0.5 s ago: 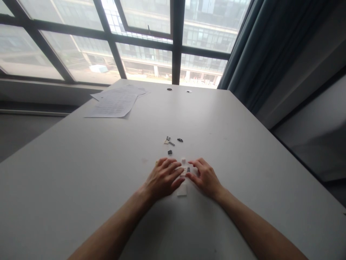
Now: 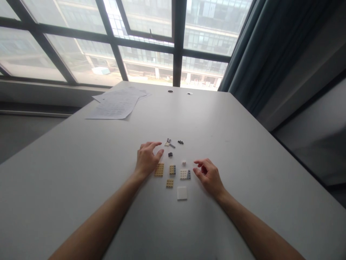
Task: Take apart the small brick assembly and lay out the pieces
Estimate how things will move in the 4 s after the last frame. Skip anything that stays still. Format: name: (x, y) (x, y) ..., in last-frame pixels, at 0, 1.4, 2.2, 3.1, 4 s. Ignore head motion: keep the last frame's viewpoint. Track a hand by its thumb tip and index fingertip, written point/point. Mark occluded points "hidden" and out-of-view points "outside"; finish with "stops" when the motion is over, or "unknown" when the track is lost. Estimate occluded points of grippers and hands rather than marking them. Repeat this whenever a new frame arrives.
gray narrow brick strip: (173, 146) hidden (185, 184) (192, 175) (196, 174)
left hand: (162, 150)/(162, 145) (185, 185)/(188, 182) (180, 184)/(186, 178) (184, 188)/(188, 183) (191, 202)/(190, 184)
right hand: (195, 169)/(194, 164) (188, 183)/(186, 187) (189, 185)/(188, 188) (198, 175)/(198, 179) (197, 172)/(197, 171)

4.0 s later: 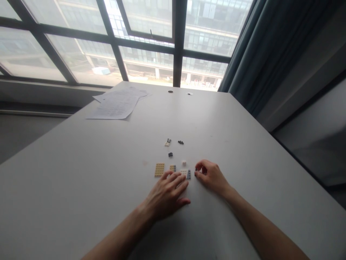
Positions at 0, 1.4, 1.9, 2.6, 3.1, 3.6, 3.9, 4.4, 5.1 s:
gray narrow brick strip: (196, 174) (191, 172) (187, 170) (187, 170) (183, 171) (183, 172) (183, 173) stops
white studded plate: (184, 173) (185, 175) (189, 178) (188, 177) (188, 177) (189, 175) stops
left hand: (191, 201)/(190, 184) (192, 201)/(187, 188) (196, 213)/(194, 193) (191, 198)/(188, 180) (190, 196)/(186, 183) (186, 191)/(186, 175) (186, 190)/(186, 177) (186, 188)/(183, 179) (173, 171)/(176, 166)
right hand: (197, 172)/(197, 171) (191, 178)/(191, 178) (193, 174)/(188, 172) (189, 180)/(192, 181) (192, 176)/(188, 174) (188, 180)/(188, 172) (188, 179)/(187, 171) (192, 180)/(189, 169) (190, 178)/(189, 169)

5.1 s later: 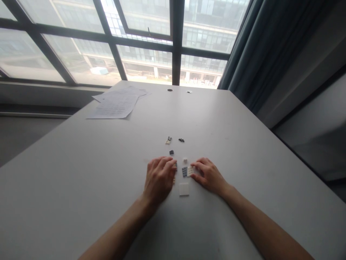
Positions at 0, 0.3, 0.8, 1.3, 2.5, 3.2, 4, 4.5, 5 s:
black square brick: (171, 152) (171, 152) (171, 152) (171, 152) (171, 152) (179, 154) (197, 182) (183, 188) (184, 186)
smooth white square tile: (184, 189) (184, 189) (184, 189) (184, 189) (184, 189) (184, 189) (184, 188) (188, 201) (188, 200)
left hand: (174, 168)/(177, 163) (160, 158)/(162, 156) (164, 161)/(166, 162) (166, 163)/(168, 164) (168, 164)/(169, 164) (179, 158)/(180, 156) (187, 223)/(192, 200) (194, 244)/(194, 218) (194, 242)/(193, 218)
right hand: (192, 175)/(190, 166) (192, 176)/(190, 165) (190, 176)/(187, 165) (183, 176)/(179, 171) (190, 175)/(189, 166) (194, 166)/(193, 159) (198, 186)/(195, 180) (188, 187)/(186, 188) (186, 188)/(184, 188)

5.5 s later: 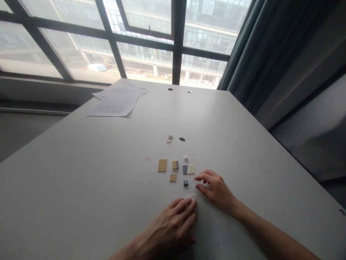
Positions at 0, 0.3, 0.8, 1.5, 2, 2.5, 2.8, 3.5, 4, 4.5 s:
small cream brick pieces: (169, 141) (169, 141) (169, 141) (169, 141) (168, 141) (172, 145) (191, 167) (190, 166) (191, 164) (199, 158)
left hand: (197, 241)/(197, 215) (202, 241)/(204, 209) (191, 242)/(199, 211) (186, 222)/(191, 203) (172, 141)/(167, 138) (173, 146)/(173, 147) (187, 172)/(193, 172) (188, 169)/(189, 167) (184, 163)/(183, 163) (156, 153)/(155, 153)
right hand: (198, 185)/(194, 182) (204, 196)/(199, 187) (199, 203)/(198, 192) (200, 197)/(198, 186) (202, 191)/(199, 183) (204, 186)/(201, 181) (199, 170)/(194, 164) (193, 174)/(189, 173) (194, 165)/(192, 159) (199, 161)/(197, 156)

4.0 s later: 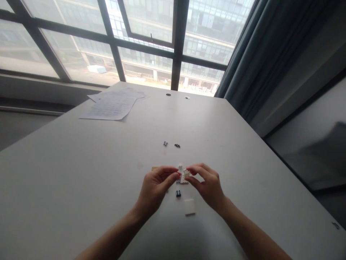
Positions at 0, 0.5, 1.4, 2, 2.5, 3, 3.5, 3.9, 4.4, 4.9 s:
small cream brick pieces: (185, 173) (194, 166) stops
small gray studded plate: (165, 144) (165, 144) (165, 144) (167, 144) (199, 178) (197, 179) stops
left hand: (178, 173)/(177, 172) (149, 160)/(149, 160) (153, 155)/(150, 150) (167, 143)/(165, 144) (200, 180)/(197, 180) (151, 178)/(146, 181) (151, 183)/(146, 187) stops
right hand: (188, 175)/(186, 168) (194, 169)/(192, 164) (196, 167)/(194, 162) (197, 165)/(195, 163) (208, 157)/(206, 156) (195, 185)/(203, 181) (197, 180)/(198, 178) (195, 182)/(199, 182) (194, 179)/(197, 179) (195, 183)/(199, 182)

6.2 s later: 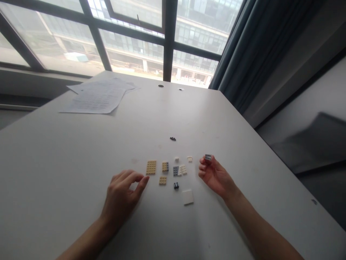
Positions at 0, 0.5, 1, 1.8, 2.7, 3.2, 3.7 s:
small gray studded plate: (208, 157) (176, 196) (175, 200) (178, 195) stops
left hand: (147, 178)/(143, 183) (155, 190)/(155, 189) (167, 218)/(172, 205) (171, 217)/(175, 200) (164, 201)/(167, 195) (161, 195)/(165, 190) (171, 141)/(170, 136)
right hand: (212, 156)/(206, 159) (177, 200)/(178, 195) (174, 210)/(175, 198) (180, 200)/(179, 193) (188, 174)/(184, 164) (189, 171)/(186, 164) (193, 165)/(190, 162)

